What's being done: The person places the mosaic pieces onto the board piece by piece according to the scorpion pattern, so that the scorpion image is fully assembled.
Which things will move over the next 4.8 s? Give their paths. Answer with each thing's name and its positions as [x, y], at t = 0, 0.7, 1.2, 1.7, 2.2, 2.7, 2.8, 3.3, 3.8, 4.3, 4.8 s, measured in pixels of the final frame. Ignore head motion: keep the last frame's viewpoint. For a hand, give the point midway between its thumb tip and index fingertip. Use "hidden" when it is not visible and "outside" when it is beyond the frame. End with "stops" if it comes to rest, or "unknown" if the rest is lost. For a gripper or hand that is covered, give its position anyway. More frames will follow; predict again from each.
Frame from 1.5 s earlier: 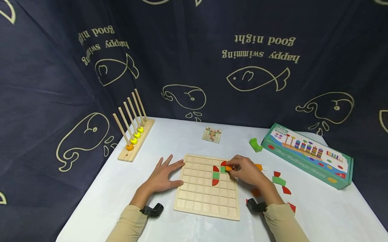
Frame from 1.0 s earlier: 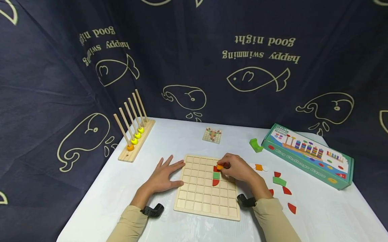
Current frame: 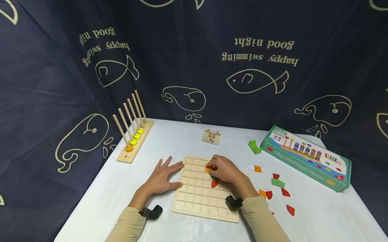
orange square tile: [258, 169] [258, 169] [258, 169] [257, 169] [257, 171] [238, 172] [234, 172] [218, 174] [208, 175] stops
right hand: [208, 171] [222, 172] [244, 175] [258, 172] [257, 172] [239, 173] [235, 173] [218, 175] [209, 176] [210, 178] [225, 180]

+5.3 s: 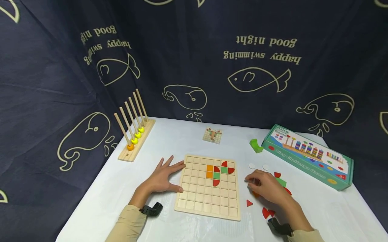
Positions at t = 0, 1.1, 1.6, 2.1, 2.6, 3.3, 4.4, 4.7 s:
orange square tile: [256, 194] [241, 186] [223, 182] [212, 182] [209, 182] stops
right hand: [247, 184] [242, 188] [224, 184] [212, 183] [210, 184] [216, 185] [262, 194] [261, 194]

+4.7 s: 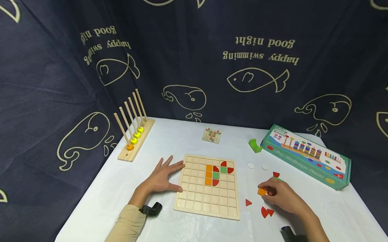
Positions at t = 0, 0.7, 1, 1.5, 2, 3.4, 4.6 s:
orange square tile: [262, 192] [237, 186] [226, 186] [212, 188] [207, 190] stops
red quarter-circle tile: [270, 193] [270, 193] [270, 193] [270, 193] [270, 193] [271, 194] [257, 195]
right hand: [260, 194] [236, 188] [225, 189] [211, 190] [207, 192] [267, 196] [257, 197]

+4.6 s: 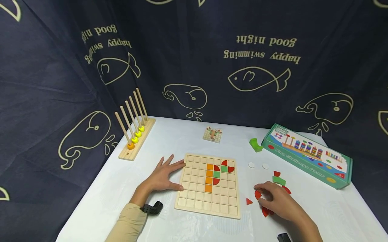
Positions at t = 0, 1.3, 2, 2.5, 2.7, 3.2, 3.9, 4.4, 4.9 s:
red quarter-circle tile: [258, 194] [214, 196] [213, 198] [208, 197] stops
right hand: [257, 196] [210, 199] [211, 200] [207, 200] [209, 201] [222, 198] [252, 194] [246, 202] [245, 200]

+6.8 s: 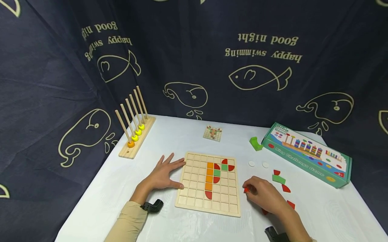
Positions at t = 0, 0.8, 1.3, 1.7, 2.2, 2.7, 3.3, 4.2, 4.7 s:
green square tile: [275, 178] [275, 178] [276, 179] [274, 178] [264, 178] stops
red quarter-circle tile: [276, 172] [276, 172] [276, 172] [276, 172] hidden hidden hidden [272, 176] [267, 176]
right hand: [245, 192] [275, 181] [277, 182] [275, 181] [265, 180] [262, 180] [272, 181] [271, 178] [266, 179]

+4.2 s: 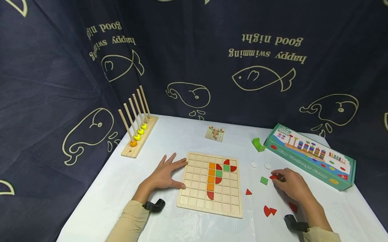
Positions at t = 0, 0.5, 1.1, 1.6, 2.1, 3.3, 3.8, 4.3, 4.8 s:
red quarter-circle tile: [274, 177] [270, 177] [249, 175] [229, 174] [212, 176] [205, 178] stops
right hand: [273, 180] [269, 181] [248, 179] [228, 178] [211, 179] [204, 180] [217, 178] [243, 176] [262, 179]

